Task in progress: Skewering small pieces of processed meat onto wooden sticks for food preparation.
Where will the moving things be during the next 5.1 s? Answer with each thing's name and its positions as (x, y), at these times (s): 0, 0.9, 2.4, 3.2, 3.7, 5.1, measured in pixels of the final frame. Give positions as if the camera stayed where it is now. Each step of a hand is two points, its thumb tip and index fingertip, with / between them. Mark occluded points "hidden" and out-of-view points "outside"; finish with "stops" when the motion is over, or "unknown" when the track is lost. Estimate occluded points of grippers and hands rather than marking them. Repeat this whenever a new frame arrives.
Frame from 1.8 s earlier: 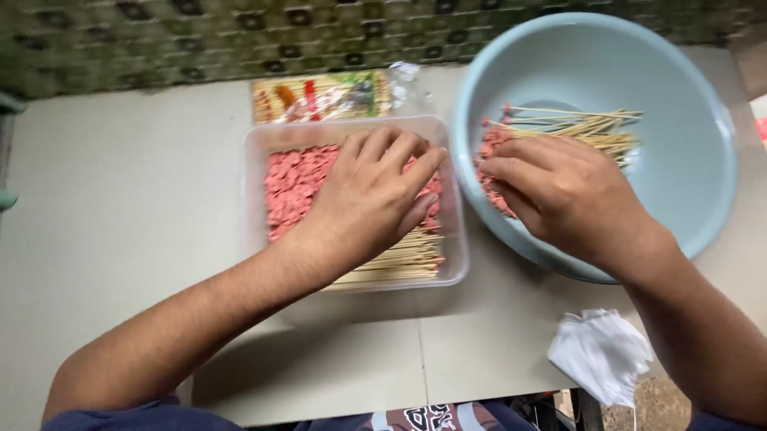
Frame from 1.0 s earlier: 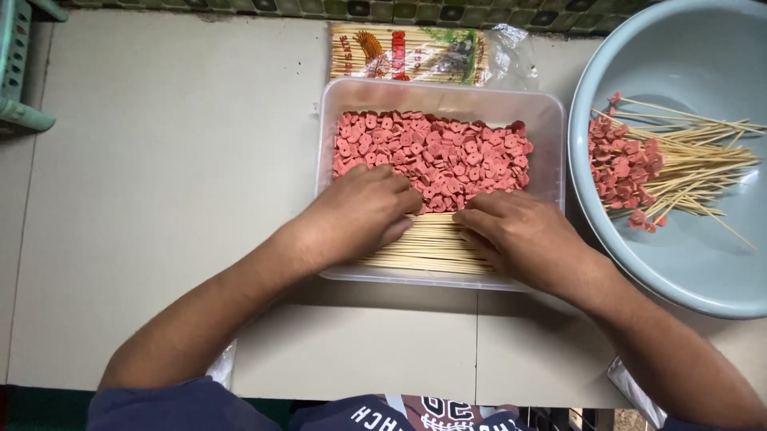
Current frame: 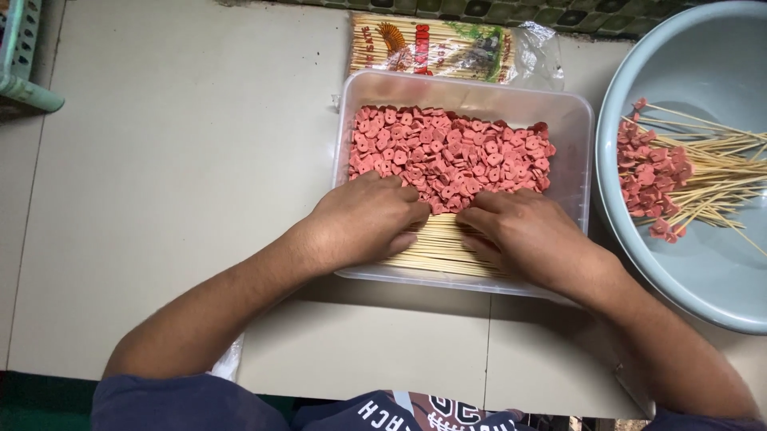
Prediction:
bamboo skewer: hidden hidden (518, 211) (535, 198) stops
left hand: (406, 240)/(410, 223) (402, 253)/(403, 228) (423, 194)/(422, 178) (372, 177)/(396, 163) (366, 161)/(385, 142) (362, 159)/(409, 163)
right hand: (473, 243)/(468, 224) (472, 240)/(470, 234) (482, 202)/(475, 197) (497, 187)/(492, 177) stops

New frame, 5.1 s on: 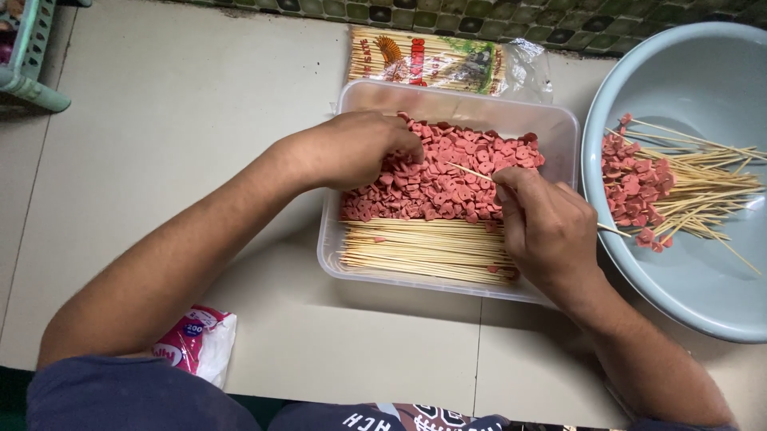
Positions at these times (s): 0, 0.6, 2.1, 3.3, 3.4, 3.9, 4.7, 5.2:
bamboo skewer: (538, 199) (536, 201) (542, 203) (531, 208) (530, 207) (527, 210) (526, 208) (490, 170)
pink sausage slice: hidden hidden hidden (427, 176) (430, 180) (435, 187) (436, 192) (394, 146)
left hand: (366, 152)/(413, 158) (413, 157)/(426, 153) (374, 190)/(393, 177) (418, 185)/(436, 167) (421, 190)/(437, 172) (425, 196)/(435, 177) (421, 193)/(419, 191) (382, 147)/(380, 144)
right hand: (504, 188)/(497, 180) (501, 189)/(494, 184) (511, 189)/(503, 184) (502, 197)/(499, 194) (501, 196)/(497, 193) (495, 200)/(490, 195) (490, 202)/(487, 195) (517, 172)/(508, 176)

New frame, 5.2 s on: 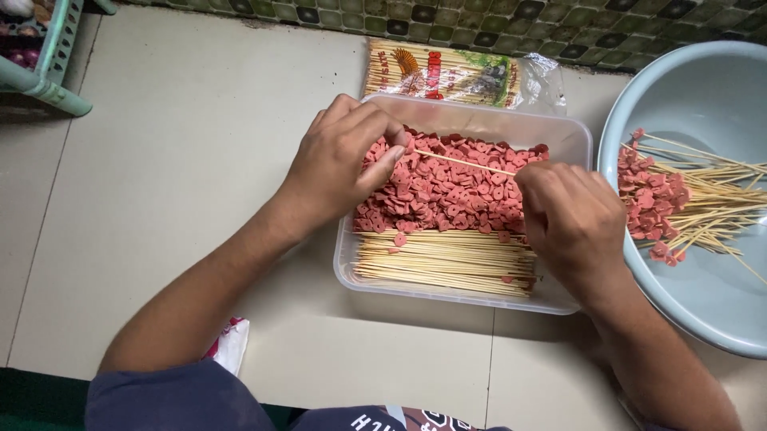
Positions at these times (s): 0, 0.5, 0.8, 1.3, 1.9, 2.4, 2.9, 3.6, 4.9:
bamboo skewer: (503, 172) (486, 162) (480, 158) stops
left hand: (396, 148)/(395, 145) (387, 153)/(385, 152) (383, 152)/(381, 151) (387, 153)/(383, 147) (429, 229)/(432, 210) (414, 256)/(417, 241) (406, 254)/(408, 237) (403, 242)/(408, 233) (418, 249)/(421, 226)
right hand: (530, 175)/(522, 179) (505, 192)/(491, 168) (498, 196)/(486, 170) (497, 195)/(487, 167) (492, 213)/(490, 206) (466, 252)/(465, 248) (468, 260)/(467, 253) (470, 259)/(465, 250) (473, 247)/(481, 238)

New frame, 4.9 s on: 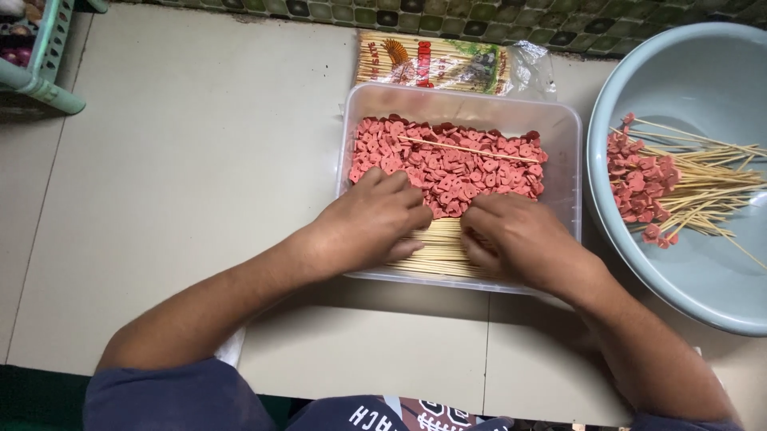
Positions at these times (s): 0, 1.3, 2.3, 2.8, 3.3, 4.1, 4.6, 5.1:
left hand: (415, 243)/(417, 219) (386, 187)/(392, 178) (417, 203)/(423, 186) (421, 203)/(426, 188) (424, 203)/(425, 189) (431, 209)/(428, 194) (419, 196)/(424, 179) (416, 200)/(411, 191)
right hand: (470, 239)/(478, 231) (479, 207)/(473, 207) (484, 210)/(475, 207) (481, 208)/(473, 208) (480, 207)/(472, 205) (477, 210)/(469, 210) stops

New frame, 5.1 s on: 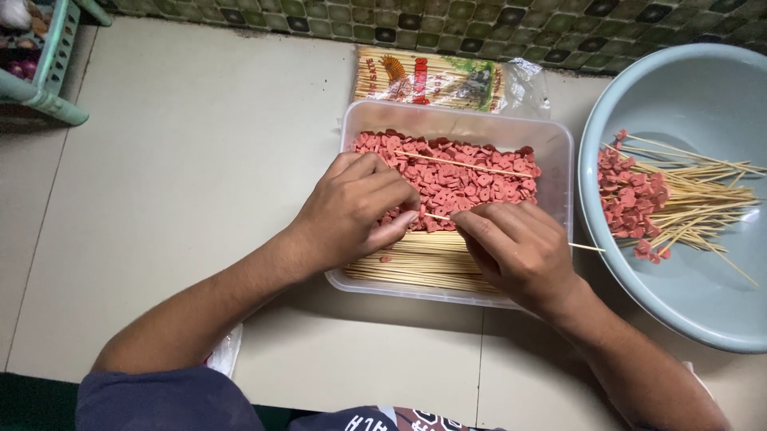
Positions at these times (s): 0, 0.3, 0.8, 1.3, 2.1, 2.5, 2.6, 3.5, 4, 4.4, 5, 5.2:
bamboo skewer: (513, 232) (508, 203) (474, 174) (466, 165) (457, 158) (456, 164) stops
pink sausage slice: (422, 212) (416, 189) (387, 159) (382, 161) hidden hidden hidden hidden hidden hidden hidden hidden
left hand: (412, 213)/(407, 204) (410, 191)/(403, 183) (379, 160)/(376, 152) (375, 162)/(366, 157) (374, 160)/(365, 154) (385, 175)/(384, 161) (400, 200)/(397, 184) (396, 258)/(398, 236) (392, 253)/(397, 234) (392, 240)/(394, 233) (401, 243)/(400, 227) (412, 226)/(406, 216)
right hand: (467, 220)/(460, 221) (488, 201)/(479, 197) (505, 188)/(505, 186) (485, 194)/(480, 177) (481, 204)/(475, 172) (482, 201)/(473, 176) (484, 212)/(480, 187) (458, 259)/(453, 245) (464, 259)/(456, 248) (461, 255)/(457, 248) (449, 248)/(456, 248) (461, 233)/(453, 229)

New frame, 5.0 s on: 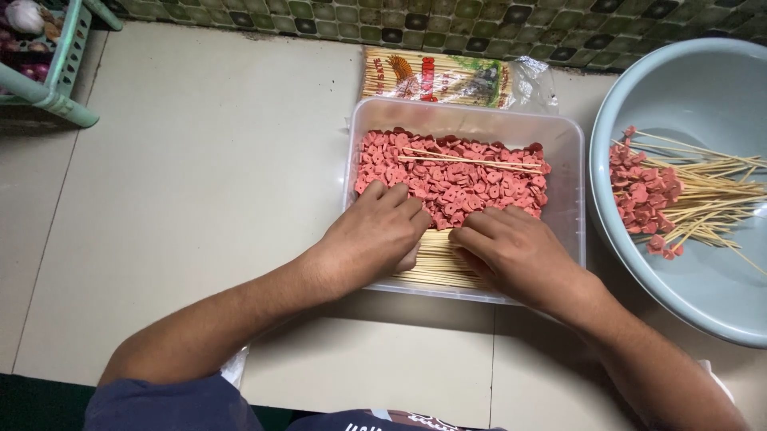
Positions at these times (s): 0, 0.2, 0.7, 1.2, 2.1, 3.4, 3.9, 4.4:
bamboo skewer: (453, 232) (460, 227) (481, 209) (504, 218) (524, 224) stops
left hand: (412, 239)/(412, 223) (424, 222)/(418, 211) (388, 193)/(385, 174) (407, 200)/(400, 187) (402, 208)/(399, 187) (427, 213)/(433, 192) (431, 217)/(437, 192) (421, 203)/(427, 187)
right hand: (461, 244)/(467, 244) (473, 229)/(465, 225) (487, 210)/(484, 204) (480, 215)/(477, 205) stops

